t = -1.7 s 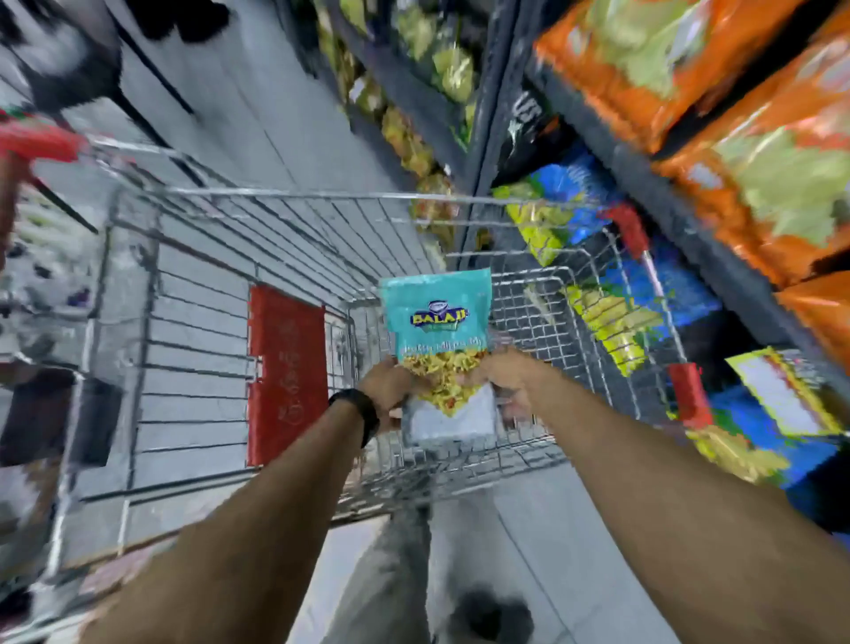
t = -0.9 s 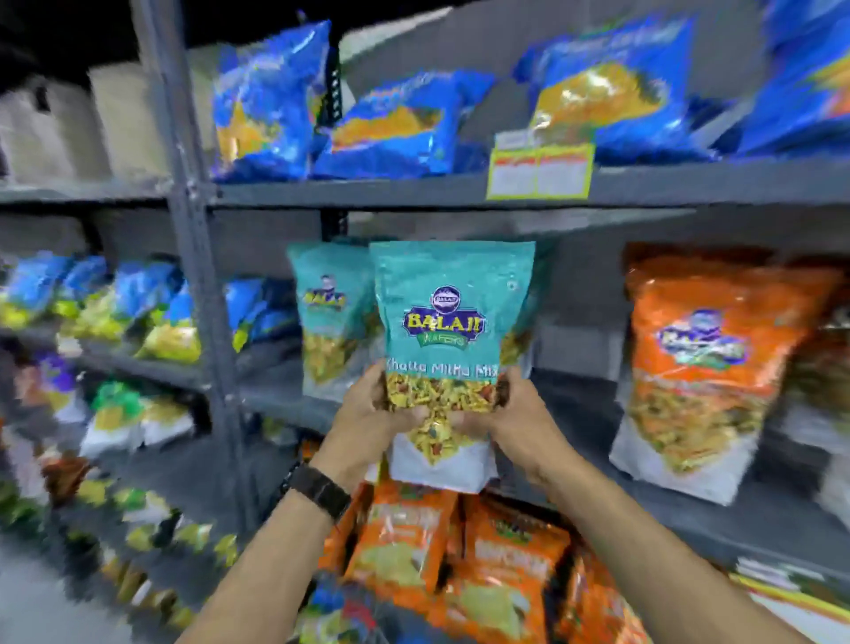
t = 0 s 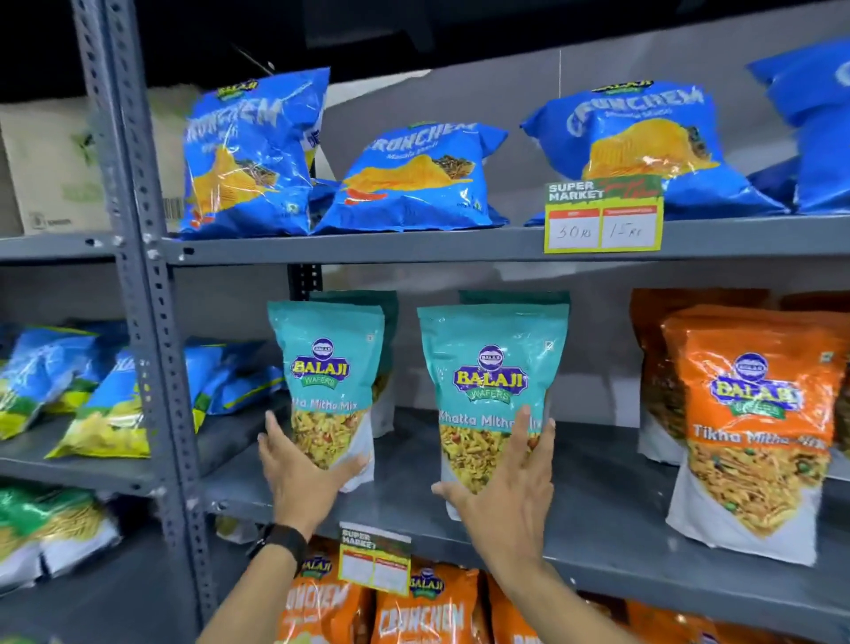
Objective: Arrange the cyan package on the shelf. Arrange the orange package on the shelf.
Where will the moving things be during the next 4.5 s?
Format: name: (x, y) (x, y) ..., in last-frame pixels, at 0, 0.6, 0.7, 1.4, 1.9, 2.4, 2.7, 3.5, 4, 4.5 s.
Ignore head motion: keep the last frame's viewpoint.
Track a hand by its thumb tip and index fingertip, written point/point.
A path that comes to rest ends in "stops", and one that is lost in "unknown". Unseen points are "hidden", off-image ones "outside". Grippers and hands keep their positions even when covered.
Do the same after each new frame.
cyan Balaji Khatta Mitha Mix pouch: (489, 409) (486, 411) (490, 411) (481, 409) (471, 405) stops
second cyan Balaji Khatta Mitha Mix pouch: (328, 396) (333, 397) (334, 395) (332, 395) (341, 394) (619, 426) stops
left hand: (367, 460)/(271, 414) (373, 466)/(297, 403) (373, 463)/(297, 402) (375, 462)/(296, 407) (374, 451)/(284, 409) (751, 502)/(673, 411) (816, 521)/(714, 431) (834, 549)/(723, 435) outside/(739, 438) outside/(756, 440)
right hand: (428, 486)/(531, 405) (436, 483)/(515, 412) (443, 480)/(519, 412) (435, 486)/(504, 414) (428, 480)/(515, 408) (845, 495)/outside outside outside outside outside

